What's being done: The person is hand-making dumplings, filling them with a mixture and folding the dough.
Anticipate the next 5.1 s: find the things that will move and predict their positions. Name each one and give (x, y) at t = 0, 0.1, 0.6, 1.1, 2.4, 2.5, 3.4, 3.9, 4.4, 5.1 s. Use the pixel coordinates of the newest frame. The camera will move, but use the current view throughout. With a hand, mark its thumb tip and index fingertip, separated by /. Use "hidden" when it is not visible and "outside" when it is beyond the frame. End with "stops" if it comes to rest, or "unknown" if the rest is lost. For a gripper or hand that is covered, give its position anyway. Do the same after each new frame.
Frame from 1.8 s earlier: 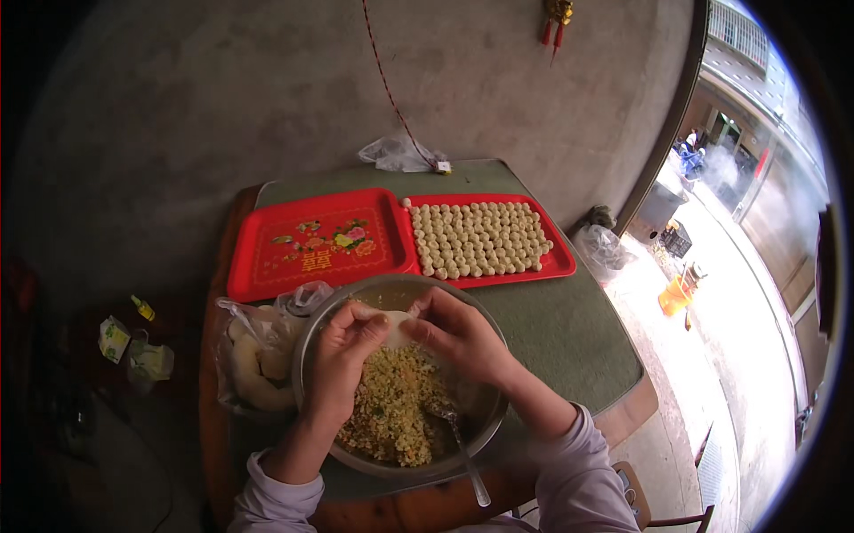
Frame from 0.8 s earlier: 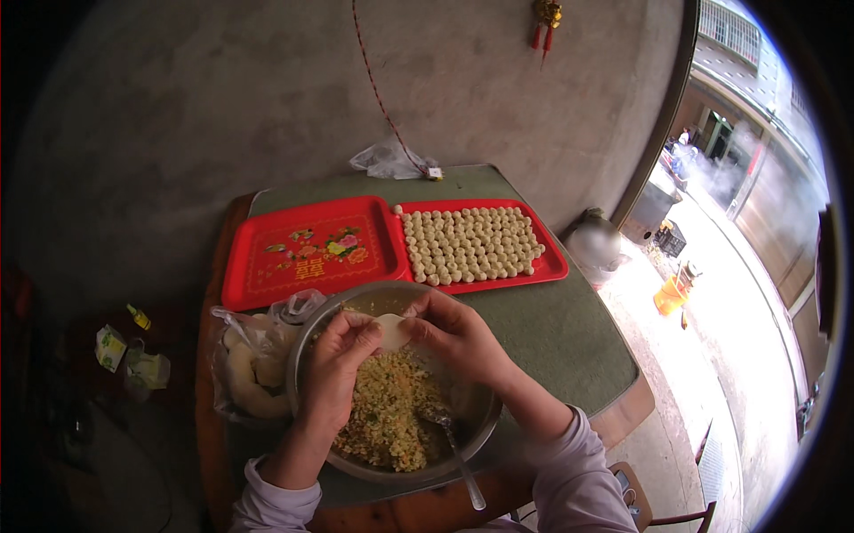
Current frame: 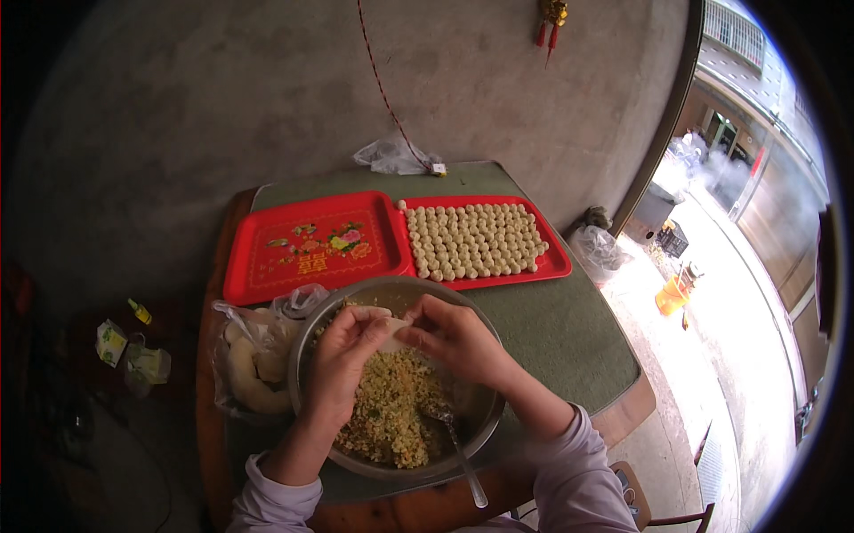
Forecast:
round dumpling wrapper: (391, 330) (391, 335) (337, 304) (311, 294) (322, 306) (323, 306) (339, 314) (338, 313) (343, 318) (387, 343)
metal spoon: (459, 449) (459, 449) (459, 449) (455, 442) (447, 319) (449, 317) (417, 351) (425, 345) (455, 320) (442, 342)
left hand: (380, 320)/(382, 318) (383, 322)/(384, 321) (323, 292)/(336, 281) (293, 285)/(305, 271) (314, 309)/(325, 287) (314, 311)/(324, 287) (328, 318)/(337, 291) (328, 316)/(337, 290) (334, 324)/(343, 295) (372, 339)/(389, 323)
right hand: (404, 333)/(413, 323) (407, 333)/(413, 322) (411, 364)/(399, 356) (484, 468)/(449, 457) (460, 296)/(448, 311) (464, 291)/(451, 307) (431, 359)/(424, 351) (438, 342)/(435, 336) (475, 289)/(459, 308) (458, 359)/(450, 342)

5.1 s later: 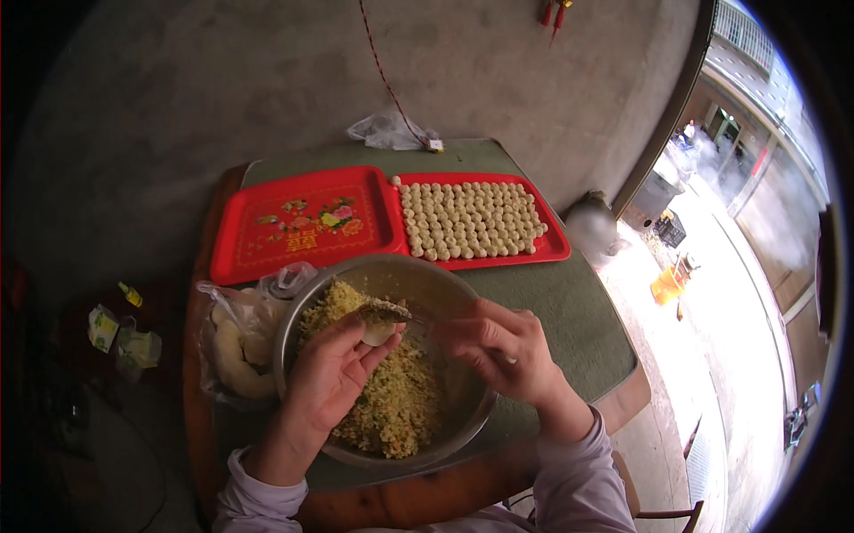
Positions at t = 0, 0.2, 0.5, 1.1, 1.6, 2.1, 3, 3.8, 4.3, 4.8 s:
round dumpling wrapper: (376, 328) (377, 327) (378, 323) (351, 309) (350, 312) (380, 330) (372, 322) (402, 345) stops
metal spoon: (434, 330) (434, 334) (459, 289) (427, 324) (462, 294) (462, 299) (473, 299) (434, 441) stops
left hand: (361, 323)/(379, 306) (363, 325)/(382, 305) (366, 326)/(385, 307) (340, 306)/(357, 288) (344, 322)/(355, 289) (382, 332)/(387, 306) (359, 324)/(372, 299) (394, 357)/(410, 321) stops
right hand: (451, 347)/(443, 330) (450, 352)/(441, 335) (488, 297)/(478, 291) (432, 319)/(435, 312) (484, 267)/(466, 281) (502, 264)/(480, 278) (504, 288)/(485, 288) (438, 343)/(437, 325) (431, 346)/(430, 329) (431, 333)/(428, 313)

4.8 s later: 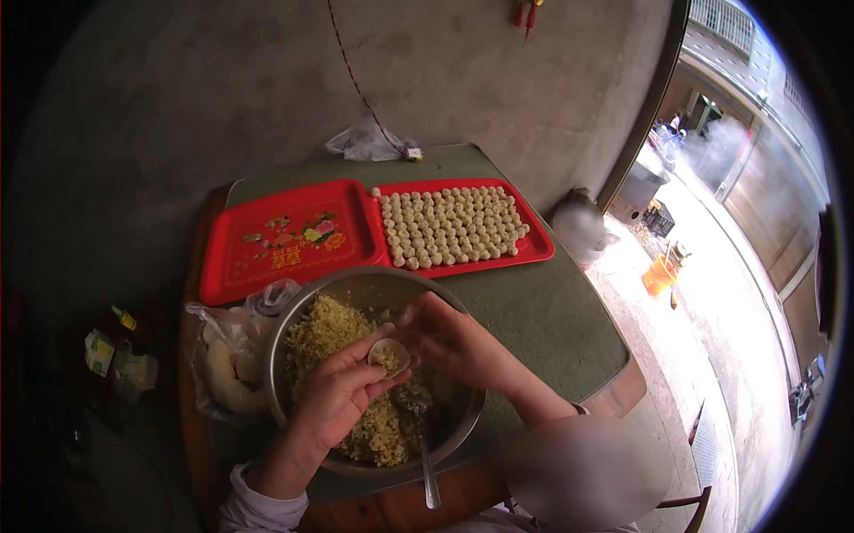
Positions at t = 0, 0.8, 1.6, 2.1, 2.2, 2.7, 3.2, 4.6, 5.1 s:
round dumpling wrapper: (388, 357) (387, 358) (385, 357) (380, 354) (382, 354) (372, 348) (365, 338) (387, 350) (387, 350)
left hand: (382, 371)/(395, 333) (380, 369)/(392, 331) (371, 353)/(390, 331) (369, 350)/(384, 326) (369, 350)/(384, 326) (362, 347)/(374, 322) (338, 322)/(365, 313) (357, 327)/(391, 320) (358, 323)/(391, 316)
right hand: (413, 342)/(408, 323) (409, 351)/(411, 339) (416, 342)/(418, 334) (415, 350)/(411, 337) (415, 352)/(410, 338) (421, 337)/(417, 325) (393, 363)/(392, 369) (392, 392)/(380, 372) (399, 393)/(389, 377)

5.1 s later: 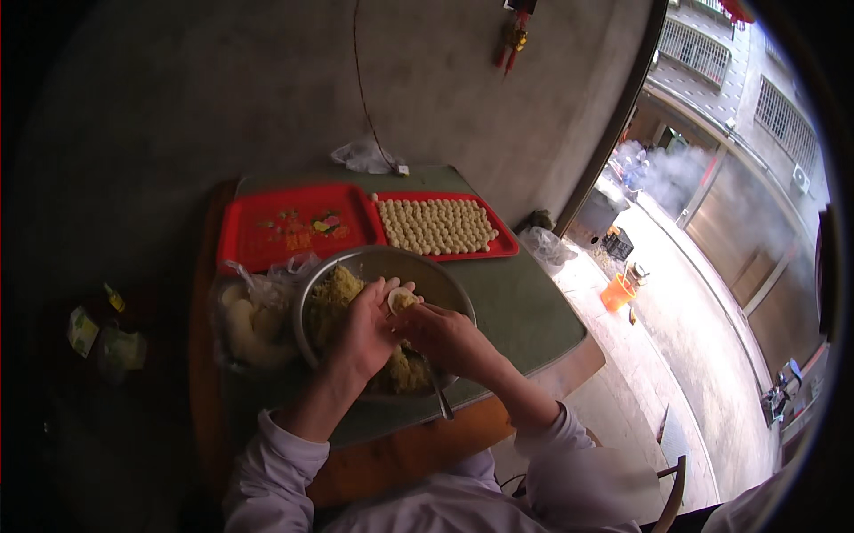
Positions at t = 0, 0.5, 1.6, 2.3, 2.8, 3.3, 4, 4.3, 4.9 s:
left hand: (377, 281)/(400, 280) (378, 283)/(399, 281) (380, 300)/(387, 283) (390, 301)/(393, 296) (391, 301)/(395, 297) (384, 305)/(390, 307) (380, 300)/(393, 304) (387, 305)/(398, 306) (399, 317)/(399, 305)
right hand: (412, 332)/(405, 318) (417, 335)/(411, 325) (406, 304)/(403, 301) stops

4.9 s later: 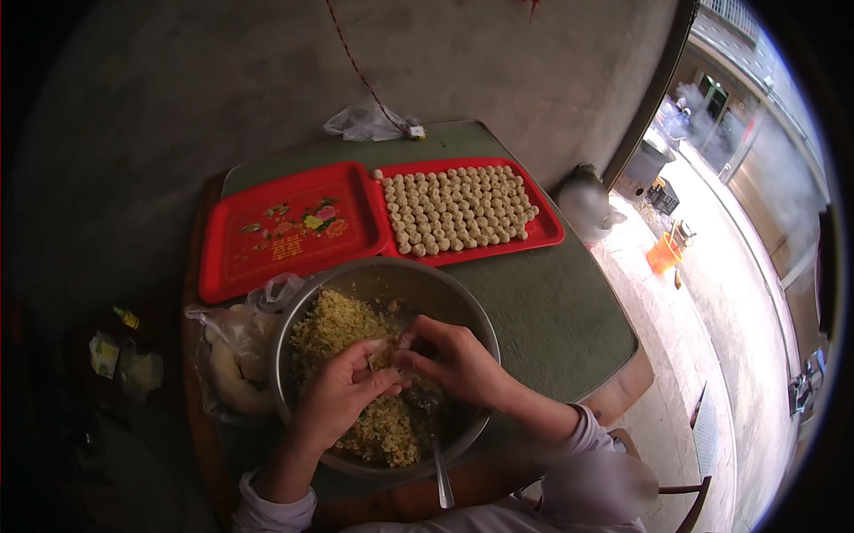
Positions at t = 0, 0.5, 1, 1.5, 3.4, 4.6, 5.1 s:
left hand: (395, 371)/(399, 345) (386, 362)/(390, 341) (394, 367)/(390, 333) (396, 369)/(399, 341) (374, 360)/(376, 347) (370, 349)/(385, 332) (377, 356)/(393, 338)
right hand: (401, 357)/(409, 347) (423, 332)/(425, 329) (412, 336)/(398, 352) (410, 347)/(396, 351) (409, 348)/(392, 330) (413, 359)/(393, 323) (430, 357)/(405, 317)

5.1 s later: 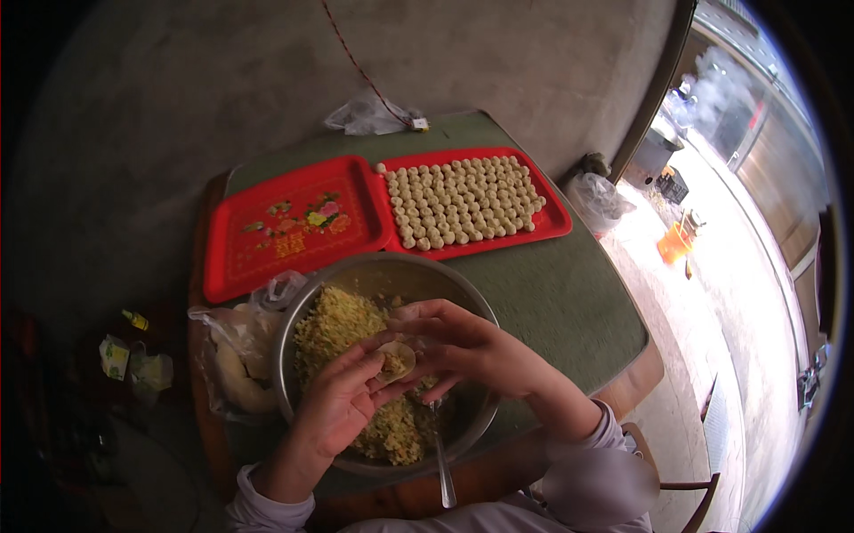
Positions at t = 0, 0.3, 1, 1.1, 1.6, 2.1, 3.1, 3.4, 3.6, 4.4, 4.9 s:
round dumpling wrapper: (394, 361) (390, 364) (400, 380) (402, 382) (396, 367) (394, 373) (392, 365) (397, 362) (390, 363) (394, 373) (394, 381)
left hand: (377, 355)/(395, 337) (372, 356)/(387, 341) (388, 365)/(401, 354) (391, 366)/(402, 353) (388, 368)/(394, 338) (386, 375)/(385, 337) (381, 368)/(377, 328) (387, 361)/(391, 332) (380, 359)/(393, 345) (393, 374)/(405, 366) (387, 372)/(407, 368)
right hand: (430, 356)/(405, 315) (423, 368)/(417, 351) (419, 389)/(409, 365) (421, 387)/(412, 362) (433, 355)/(428, 339) (412, 366)/(411, 350) (419, 352)/(413, 340) (419, 352)/(419, 337) (413, 360)/(415, 345) (414, 376)/(414, 360) (410, 387)/(411, 373)

